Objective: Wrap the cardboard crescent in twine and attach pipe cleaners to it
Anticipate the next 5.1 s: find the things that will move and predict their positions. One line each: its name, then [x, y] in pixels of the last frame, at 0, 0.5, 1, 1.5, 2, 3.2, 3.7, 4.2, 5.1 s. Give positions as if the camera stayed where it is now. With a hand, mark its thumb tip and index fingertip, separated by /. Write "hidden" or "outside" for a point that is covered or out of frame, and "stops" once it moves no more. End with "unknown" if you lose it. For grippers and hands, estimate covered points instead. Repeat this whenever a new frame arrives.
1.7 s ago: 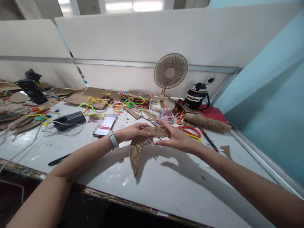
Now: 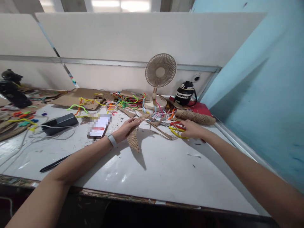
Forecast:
twine-wrapped cardboard crescent: [134, 127] [134, 126] [134, 124] [131, 122] [132, 123] [137, 130] [138, 131] [133, 133] [139, 142]
red and yellow handled scissors: [175, 126] [180, 117] [196, 115] [165, 128] [163, 132] [162, 133] [163, 134] [180, 124] [177, 129]
left hand: [143, 122]/[142, 121] [142, 120]/[140, 120] [139, 118]/[137, 118] [135, 113]/[134, 116] [136, 115]/[136, 117] [142, 119]/[141, 123] [143, 122]/[142, 124] [143, 127]/[143, 128] [135, 152]/[139, 135]
right hand: [182, 133]/[180, 127] [193, 115]/[190, 116] [199, 120]/[206, 124] [162, 133]/[165, 140] [158, 138]/[163, 133] [158, 138]/[167, 133] [158, 138]/[168, 138] [178, 125]/[185, 128] [156, 142]/[153, 134]

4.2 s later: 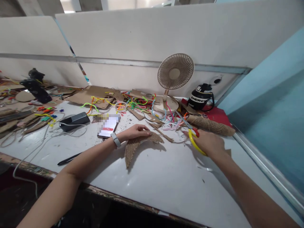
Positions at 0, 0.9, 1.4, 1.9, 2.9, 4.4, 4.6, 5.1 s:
twine-wrapped cardboard crescent: [140, 139] [146, 148] [146, 151] [153, 145] [153, 156] [152, 152] stops
red and yellow handled scissors: [192, 133] [190, 140] stops
left hand: [151, 134]/[151, 134] [141, 158]/[147, 140] [136, 154]/[150, 142] [145, 151]/[153, 137] [163, 149]/[163, 145] [147, 158]/[146, 153] [147, 158]/[147, 154] [151, 156]/[149, 153]
right hand: [189, 133]/[197, 137] [163, 151]/[161, 141] [157, 147]/[154, 142] [175, 133]/[178, 134] [161, 154]/[161, 148] [157, 157]/[157, 159] [158, 156]/[157, 158] [160, 158]/[159, 159]

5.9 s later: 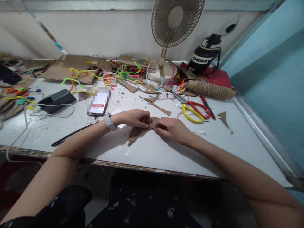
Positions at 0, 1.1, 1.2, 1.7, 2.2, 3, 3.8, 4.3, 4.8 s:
twine-wrapped cardboard crescent: [152, 122] [152, 122] [153, 122] [153, 123] [154, 122] [154, 115] stops
left hand: [149, 128]/[147, 124] [150, 129]/[147, 124] [152, 128]/[148, 123] [153, 128]/[148, 123] [152, 128]/[148, 123] [155, 119]/[151, 114] stops
right hand: [157, 129]/[156, 129] [158, 128]/[160, 128] [158, 128]/[159, 129] [158, 125]/[162, 126] [158, 127]/[163, 128] [160, 119]/[164, 119] stops

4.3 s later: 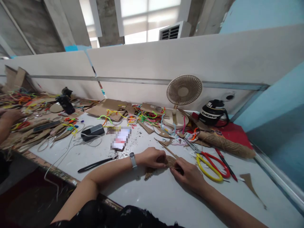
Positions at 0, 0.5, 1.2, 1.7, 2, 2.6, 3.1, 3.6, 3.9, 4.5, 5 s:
twine-wrapped cardboard crescent: [168, 162] [168, 161] [170, 162] [171, 162] [170, 162] [170, 160] [170, 161] [170, 161] [169, 161] [163, 153] [158, 144]
left hand: [167, 167]/[164, 160] [167, 168]/[163, 161] [167, 167]/[163, 163] [167, 167]/[164, 162] [168, 167]/[164, 162] [167, 167]/[164, 162] [168, 166]/[163, 162] [169, 165]/[164, 161] [169, 163]/[163, 159] [169, 158]/[170, 150] [165, 146]/[163, 141]
right hand: [172, 167]/[176, 170] [173, 168]/[176, 171] [175, 169]/[175, 169] [175, 169]/[175, 169] [176, 169]/[176, 170] [176, 168]/[178, 169] [175, 167]/[178, 168] [174, 166]/[177, 168] [173, 170]/[174, 160] [171, 160]/[169, 140] [172, 148]/[174, 138]

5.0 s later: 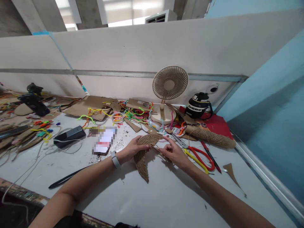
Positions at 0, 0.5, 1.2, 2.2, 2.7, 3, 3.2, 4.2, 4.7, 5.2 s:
twine-wrapped cardboard crescent: [144, 144] [146, 146] [138, 141] [138, 141] [137, 143] [137, 141] [136, 139] [134, 138] [135, 139] [136, 141]
red and yellow handled scissors: [190, 152] [190, 152] [190, 154] [189, 154] [190, 144] [189, 141] [188, 139] [166, 147] [166, 144] [166, 143]
left hand: [151, 146]/[150, 140] [153, 146]/[149, 141] [144, 137]/[140, 133] [144, 137]/[140, 133] [144, 136]/[143, 135] unknown
right hand: [159, 147]/[162, 135] [163, 143]/[165, 133] [188, 151]/[193, 151] [196, 161]/[195, 155] [194, 146]/[200, 148] unknown

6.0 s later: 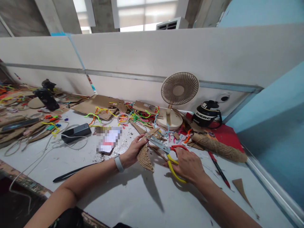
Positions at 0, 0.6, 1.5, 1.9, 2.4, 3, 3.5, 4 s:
twine-wrapped cardboard crescent: [143, 147] [144, 149] [144, 149] [141, 144] [152, 154] [155, 158] [155, 156] [157, 151]
red and yellow handled scissors: [171, 153] [170, 153] [172, 155] [180, 151] [189, 159] stops
left hand: [149, 139]/[146, 135] [150, 141]/[146, 135] [150, 140]/[146, 135] [148, 137]/[143, 134] [161, 156]/[157, 148] [159, 151]/[159, 148] [157, 151]/[156, 145] [160, 155]/[156, 149]
right hand: [169, 159]/[176, 154] [167, 159]/[175, 153] [168, 156]/[176, 154] [181, 153]/[189, 155] [165, 155]/[163, 156] [165, 153]/[164, 160] [167, 151]/[167, 159] [167, 152]/[165, 161]

